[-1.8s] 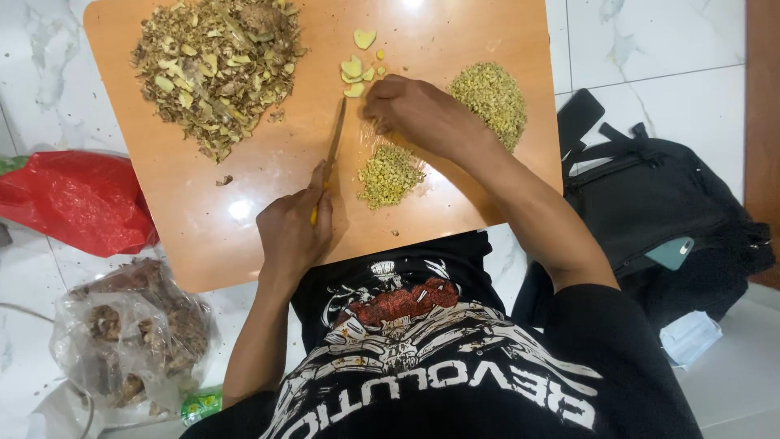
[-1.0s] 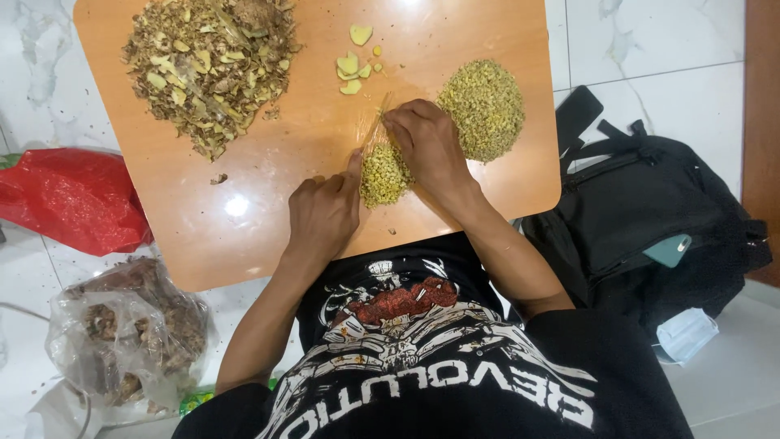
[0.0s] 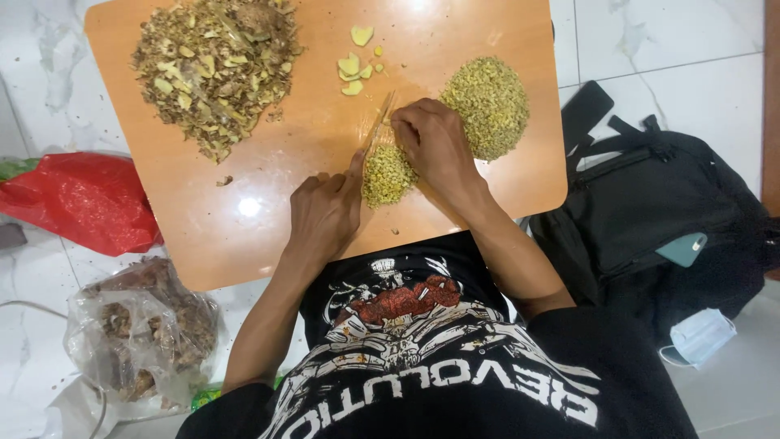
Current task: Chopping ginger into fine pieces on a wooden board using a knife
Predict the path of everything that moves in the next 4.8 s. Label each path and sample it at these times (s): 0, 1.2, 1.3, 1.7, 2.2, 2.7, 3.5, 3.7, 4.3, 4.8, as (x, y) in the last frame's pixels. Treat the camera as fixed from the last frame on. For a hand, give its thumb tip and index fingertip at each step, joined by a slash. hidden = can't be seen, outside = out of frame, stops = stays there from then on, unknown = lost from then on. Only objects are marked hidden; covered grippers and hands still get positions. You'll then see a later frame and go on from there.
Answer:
knife with yellow handle: (367, 144) (373, 143) (374, 141) (370, 146) (373, 144) (330, 148) (358, 169) (345, 164) (345, 179) (351, 153)
bunch of thin ginger strips: (388, 119) (388, 121) (389, 121) (388, 128) (383, 135) hidden hidden hidden hidden hidden
broad yellow ginger slice: (350, 65) (350, 65) (350, 65) (350, 65) (350, 65) (350, 65) (347, 61) (346, 60) (363, 65) (379, 114)
left hand: (355, 181)/(368, 149) (361, 177)/(375, 148) (359, 177)/(376, 147) (355, 184)/(370, 153) (359, 180)/(374, 152) (320, 184)/(321, 158) (340, 194)/(335, 198) (337, 182)/(329, 186) (333, 193)/(334, 195) (344, 183)/(353, 160)
right hand: (397, 125)/(393, 124) (397, 128)/(395, 126) (396, 128)/(394, 126) (398, 132)/(391, 134) (390, 140)/(387, 137) (386, 94)/(382, 107) (348, 65)/(344, 70) (349, 75)/(340, 60) (370, 61)/(360, 50) (392, 126)/(383, 118)

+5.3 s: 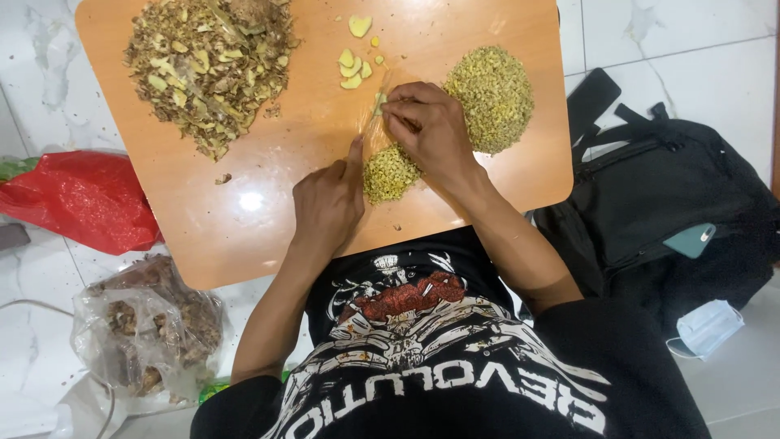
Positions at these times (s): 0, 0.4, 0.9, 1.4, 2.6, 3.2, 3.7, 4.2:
knife with yellow handle: (363, 130) (363, 145) (368, 137) (364, 147) (370, 141) (376, 132) (376, 130) (332, 137)
left hand: (353, 167)/(362, 134) (349, 179)/(361, 149) (356, 173)/(365, 140) (353, 182)/(364, 153) (361, 179)/(368, 148) (368, 171)/(375, 137) (370, 168)/(375, 134) (337, 170)/(333, 143)
right hand: (387, 117)/(379, 113) (391, 115)/(385, 112) (391, 115)/(383, 111) (392, 119)/(386, 116) (393, 118)/(387, 115) (395, 119)/(389, 115) (399, 117)/(392, 115) (389, 111)/(370, 96)

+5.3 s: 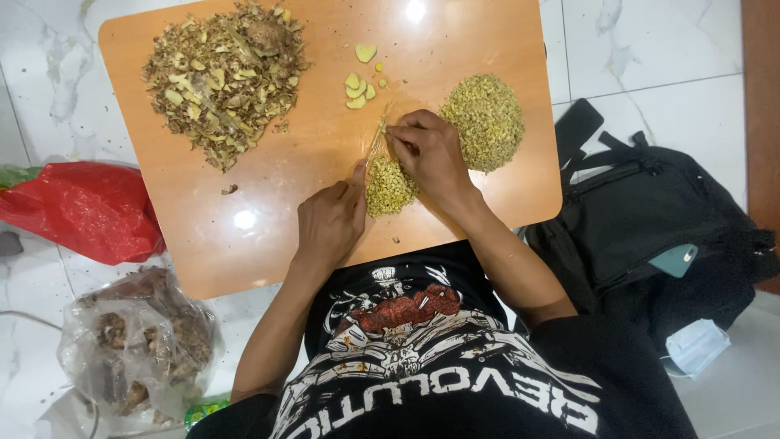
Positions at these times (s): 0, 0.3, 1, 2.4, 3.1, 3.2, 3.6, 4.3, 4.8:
broad yellow ginger slice: (384, 127) (386, 130) (389, 132) (391, 131) (395, 132) stops
right hand: (389, 139)/(383, 136) (392, 139)/(386, 136) (391, 140)/(388, 135) (396, 138)/(393, 136) (400, 137)/(397, 134) stops

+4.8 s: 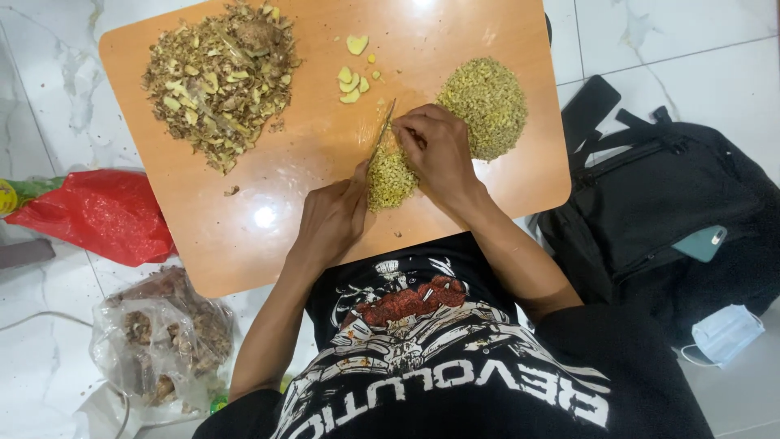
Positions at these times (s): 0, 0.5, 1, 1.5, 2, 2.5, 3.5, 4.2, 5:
knife with yellow handle: (370, 155) (371, 155) (372, 150) (378, 146) (375, 153) (374, 157) (358, 167) (344, 176) (293, 219)
left hand: (366, 190)/(372, 159) (366, 187)/(373, 158) (366, 186)/(372, 160) (373, 182)/(376, 153) (371, 185)/(373, 173) (372, 189)/(370, 192) (334, 193)/(346, 181) (310, 198)/(329, 189) (293, 244)/(285, 244)
right hand: (397, 132)/(393, 129) (397, 130)/(395, 130) (399, 129)/(398, 126) (402, 126)/(398, 126) (402, 126)/(398, 125) (403, 126)/(398, 128) (423, 108)/(401, 111) (408, 172)/(345, 151) (423, 163)/(415, 151)

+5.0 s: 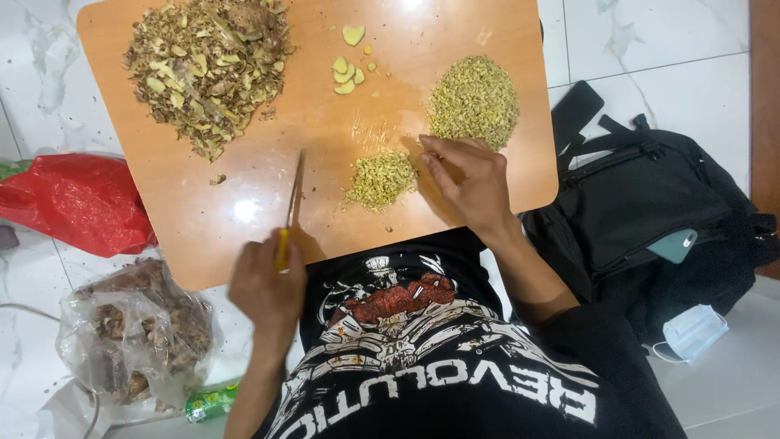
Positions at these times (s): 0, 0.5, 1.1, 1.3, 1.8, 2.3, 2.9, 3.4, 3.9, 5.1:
knife with yellow handle: (291, 212) (351, 183) (372, 209) (353, 199) (353, 152) (354, 151) (358, 153) (358, 157) (346, 141) (351, 146)
small oval ginger slice: (358, 77) (358, 77) (358, 77) (358, 77) (358, 77) (358, 77) (358, 77) (358, 77) (358, 77) (379, 111)
left hand: (290, 238)/(282, 237) (361, 203)/(356, 208) (352, 221)/(350, 214) (325, 217)/(319, 207) (339, 180)/(351, 154) (341, 180)/(355, 153) (345, 181)/(359, 154) (343, 182)/(359, 157) (335, 164)/(347, 147) (342, 177)/(348, 152)
right hand: (425, 159)/(419, 146) (431, 183)/(429, 154) (435, 159)/(440, 156) (433, 151)/(433, 144) (386, 132)/(383, 123) (390, 127)/(389, 131) (396, 127)/(393, 129) (396, 127)/(393, 131) (402, 132)/(390, 128) (387, 125)/(380, 117)

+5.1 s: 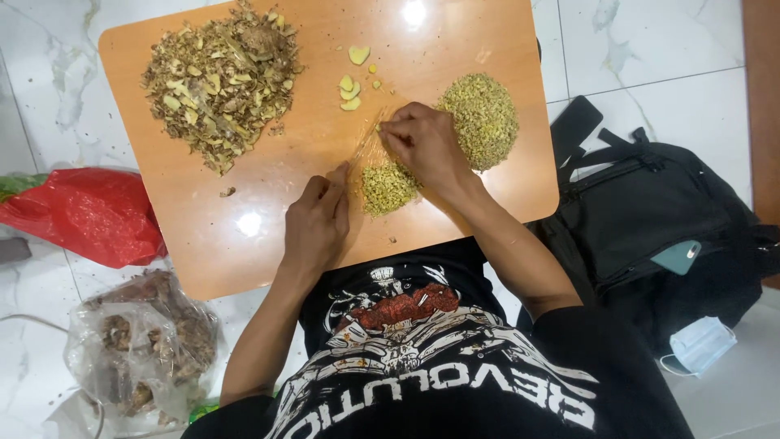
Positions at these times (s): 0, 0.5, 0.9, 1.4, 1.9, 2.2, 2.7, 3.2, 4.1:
knife with yellow handle: (352, 160) (358, 157) (366, 151) (364, 160) (370, 146) (371, 148) (368, 153) (373, 145) (378, 143)
left hand: (344, 189)/(349, 165) (348, 190)/(356, 163) (358, 185)/(363, 157) (358, 188)/(363, 166) (364, 173)/(368, 152) (365, 176)/(369, 151) (360, 180)/(368, 154) (363, 175)/(367, 150) (371, 171)/(374, 151)
right hand: (386, 140)/(380, 133) (392, 135)/(385, 131) (393, 135)/(388, 132) (395, 135)/(389, 132) (393, 132)/(388, 128) (397, 130)/(396, 126) stops

